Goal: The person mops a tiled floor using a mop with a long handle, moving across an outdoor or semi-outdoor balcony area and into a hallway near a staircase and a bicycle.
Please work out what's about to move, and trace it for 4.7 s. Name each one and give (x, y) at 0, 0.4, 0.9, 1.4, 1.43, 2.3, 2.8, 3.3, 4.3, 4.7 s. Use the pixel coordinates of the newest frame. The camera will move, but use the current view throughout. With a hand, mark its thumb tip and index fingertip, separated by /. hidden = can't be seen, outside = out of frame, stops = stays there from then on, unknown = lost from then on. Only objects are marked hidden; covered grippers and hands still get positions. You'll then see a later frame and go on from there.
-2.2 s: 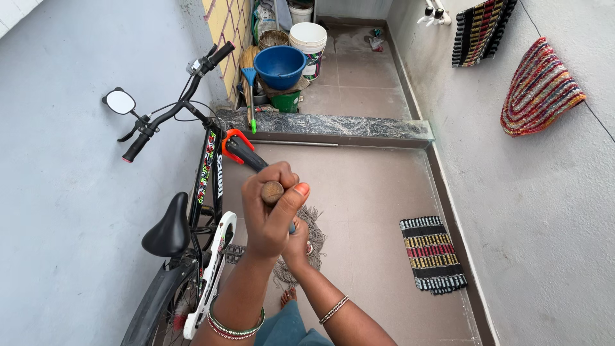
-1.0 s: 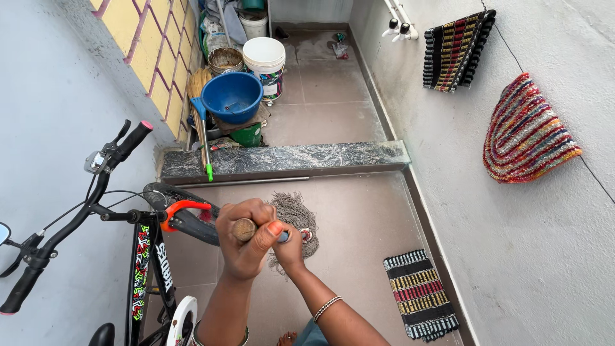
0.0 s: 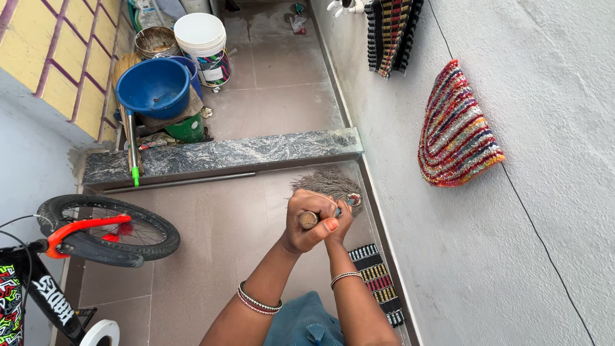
string mop with blue handle: (341, 205) (363, 219) (264, 257) (143, 301) (148, 302) outside outside outside outside outside
left hand: (333, 223)/(316, 226) (338, 219)/(322, 234) (217, 327)/(220, 339) outside outside outside unknown
right hand: (329, 202)/(328, 207) (328, 216)/(333, 219) (241, 251)/(245, 256) (147, 300)/(151, 298) (151, 303)/(156, 300) outside outside outside outside outside

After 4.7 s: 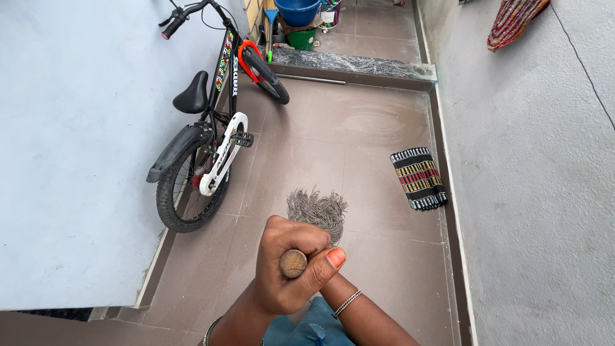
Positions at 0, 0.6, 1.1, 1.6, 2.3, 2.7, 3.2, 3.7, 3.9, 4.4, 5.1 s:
string mop with blue handle: (317, 216) (280, 180) (267, 229) (375, 290) outside outside outside outside outside outside outside
left hand: (337, 251)/(310, 269) (282, 226)/(273, 240) (239, 242)/(236, 265) (298, 291)/(294, 327) outside outside unknown
right hand: (293, 233)/(294, 247) (275, 210)/(279, 205) (240, 251)/(240, 246) (323, 279)/(321, 271) outside outside outside outside outside outside outside

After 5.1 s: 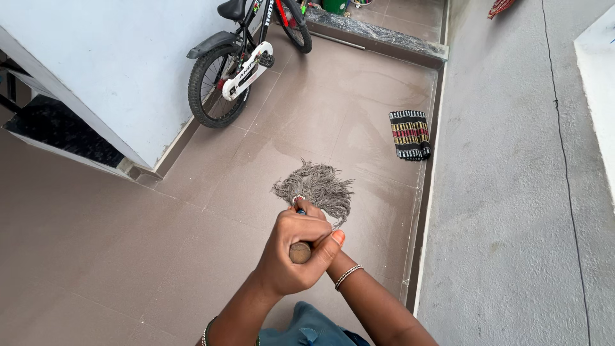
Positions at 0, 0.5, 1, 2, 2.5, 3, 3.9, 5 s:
string mop with blue handle: (302, 197) (302, 208) (263, 168) (149, 195) (165, 156) (133, 225) outside outside
left hand: (339, 237)/(314, 261) (314, 241)/(284, 264) (254, 197)/(245, 211) (48, 223)/(18, 234) (134, 215)/(119, 230) (95, 286)/(75, 313) outside outside
right hand: (288, 212)/(295, 216) (273, 220)/(280, 213) (259, 195)/(265, 177) (149, 203)/(170, 215) (167, 186)/(178, 188) (140, 247)/(153, 250) (232, 341)/(234, 344) (228, 341)/(238, 343)

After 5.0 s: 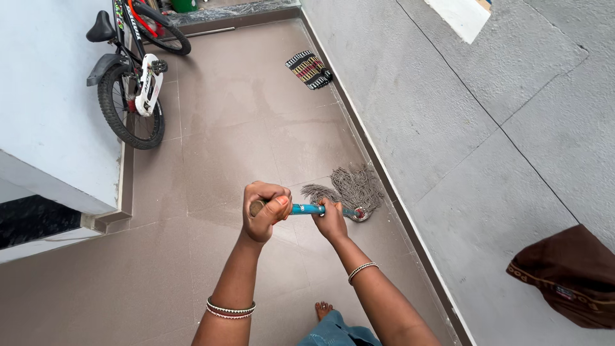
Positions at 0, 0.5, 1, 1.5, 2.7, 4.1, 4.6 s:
string mop with blue handle: (348, 211) (361, 312) (367, 215) (363, 178) (341, 334) (248, 272) outside
left hand: (284, 197)/(267, 214) (287, 224)/(264, 243) (367, 245)/(340, 249) (378, 238)/(361, 246) outside (265, 318)/(268, 338) outside
right hand: (313, 212)/(320, 208) (328, 258)/(334, 266) (345, 211)/(351, 218) (340, 199)/(345, 202) (268, 333)/(274, 318) (238, 295)/(246, 290) outside

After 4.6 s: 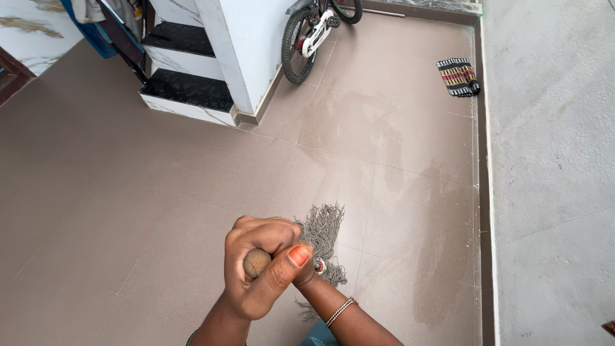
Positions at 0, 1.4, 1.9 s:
string mop with blue handle: (320, 261) (299, 166) (232, 192)
left hand: (298, 247)/(272, 271) (318, 163)/(311, 189) (240, 197)/(224, 221)
right hand: (261, 247)/(269, 249) (275, 196)/(267, 202) (215, 237)/(227, 234)

